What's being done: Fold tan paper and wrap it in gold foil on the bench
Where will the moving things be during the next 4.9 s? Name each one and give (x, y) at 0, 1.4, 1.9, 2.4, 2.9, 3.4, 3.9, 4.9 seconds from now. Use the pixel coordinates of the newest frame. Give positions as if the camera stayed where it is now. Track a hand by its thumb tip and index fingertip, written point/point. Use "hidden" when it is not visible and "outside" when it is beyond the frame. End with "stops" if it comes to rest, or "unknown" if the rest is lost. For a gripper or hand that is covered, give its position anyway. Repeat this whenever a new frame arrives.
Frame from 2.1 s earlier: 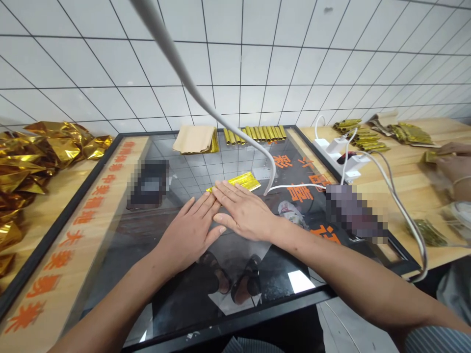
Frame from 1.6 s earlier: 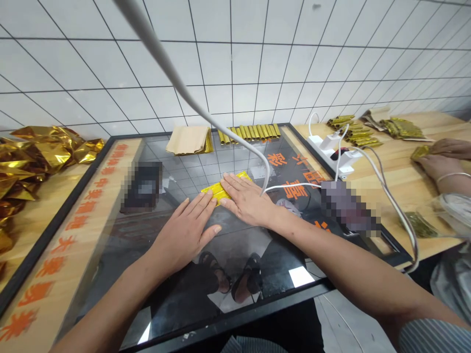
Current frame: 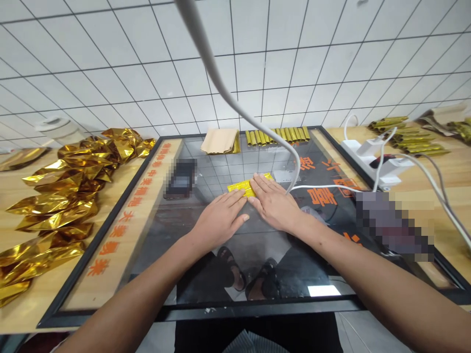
right hand: (249, 199)/(252, 181) (250, 210)/(254, 187) (255, 206)/(264, 188) (247, 207)/(247, 185) (255, 194)/(259, 176) (244, 205)/(245, 182) (256, 195)/(257, 179) (245, 213)/(251, 190)

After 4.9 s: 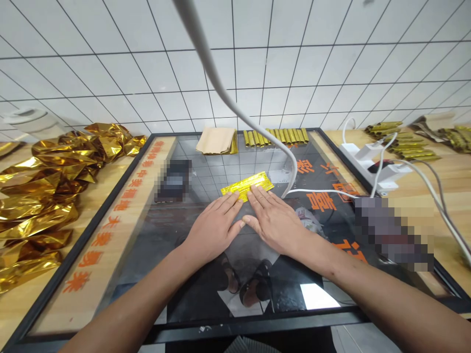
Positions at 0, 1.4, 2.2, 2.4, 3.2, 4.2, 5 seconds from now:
left hand: (243, 222)/(242, 202) (242, 222)/(244, 204) (243, 221)/(244, 204) (243, 221)/(245, 204) (245, 220)/(247, 205) (235, 207)/(236, 193) (227, 203)/(236, 199)
right hand: (243, 218)/(249, 193) (244, 209)/(246, 185) (254, 197)/(259, 178) (257, 195)/(262, 176) (263, 190)/(265, 170) (263, 198)/(254, 184) (261, 194)/(251, 187)

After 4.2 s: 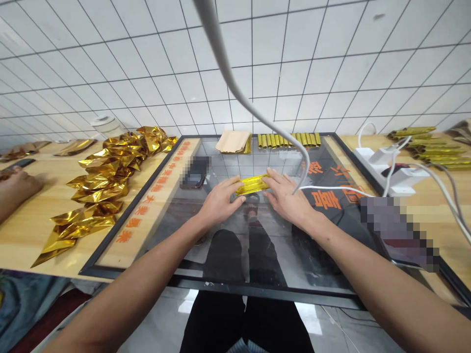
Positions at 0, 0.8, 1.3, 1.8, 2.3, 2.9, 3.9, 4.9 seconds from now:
folded gold foil paper: (253, 184) (252, 183) (249, 185) (251, 184) (240, 180) (245, 194) (257, 187) (258, 185)
left hand: (243, 197)/(245, 186) (236, 192)/(244, 191) (230, 182)/(235, 184) (236, 185)/(231, 189) (223, 182)/(225, 185) (237, 195)/(246, 195) (256, 192)/(254, 186) (260, 201)/(261, 180)
right hand: (268, 191)/(261, 179) (267, 188)/(258, 182) (263, 185)/(264, 186) (262, 183)/(268, 185) (267, 184)/(264, 180) (268, 186)/(262, 186) (271, 184)/(263, 183) (253, 194)/(249, 174)

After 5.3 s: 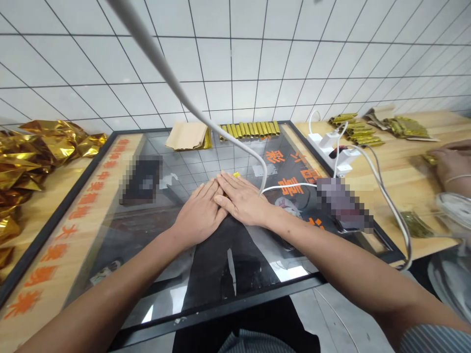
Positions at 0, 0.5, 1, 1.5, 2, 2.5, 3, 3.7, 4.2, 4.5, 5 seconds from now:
folded gold foil paper: (225, 184) (219, 187) (218, 190) (221, 189) (219, 192) (214, 191) (220, 189) stops
left hand: (227, 203)/(228, 180) (224, 215)/(219, 187) (218, 222)/(214, 196) (219, 221)/(214, 193) (212, 230)/(212, 204) (204, 236)/(212, 207) (204, 233)/(211, 203) (206, 233)/(214, 206) (205, 232)/(213, 207) (205, 230)/(209, 203) (207, 230)/(213, 204)
right hand: (214, 200)/(217, 177) (214, 200)/(217, 178) (222, 195)/(223, 175) (205, 216)/(204, 189) (227, 195)/(225, 177) (214, 212)/(211, 183) (207, 228)/(206, 199) (203, 232)/(203, 200) (205, 235)/(205, 202) stops

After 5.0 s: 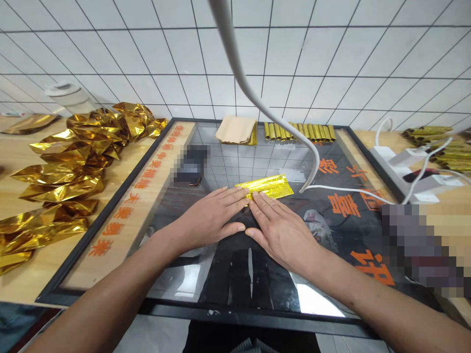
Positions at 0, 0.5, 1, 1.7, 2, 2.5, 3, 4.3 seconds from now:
left hand: (245, 228)/(254, 203) (243, 227)/(250, 204) (242, 225)/(252, 204) (242, 224)/(250, 204) (242, 225)/(250, 204) (243, 213)/(251, 195) (256, 226)/(260, 198) (243, 231)/(248, 205)
right hand: (246, 230)/(248, 202) (273, 205)/(283, 182) (256, 205)/(261, 183) (275, 189)/(282, 169) (251, 207)/(256, 183) (256, 204)/(258, 182) stops

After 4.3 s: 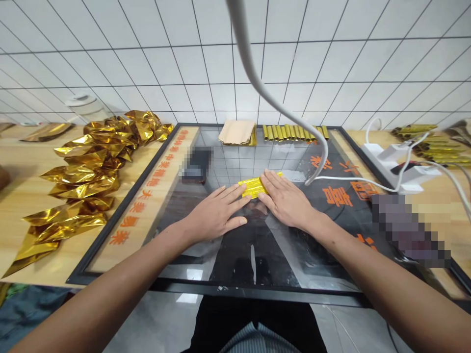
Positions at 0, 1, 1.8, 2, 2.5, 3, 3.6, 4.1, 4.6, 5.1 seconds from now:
left hand: (246, 221)/(250, 198) (249, 216)/(253, 197) (246, 217)/(251, 199) (247, 217)/(251, 199) (247, 217)/(252, 198) (247, 217)/(251, 198) (247, 217)/(251, 198) (274, 209)/(271, 181) (259, 218)/(256, 189) (246, 225)/(247, 197)
right hand: (259, 195)/(261, 177) (261, 193)/(262, 176) (241, 202)/(245, 181) (259, 193)/(259, 176) (254, 208)/(258, 181) (288, 201)/(286, 179) (264, 194)/(264, 175) stops

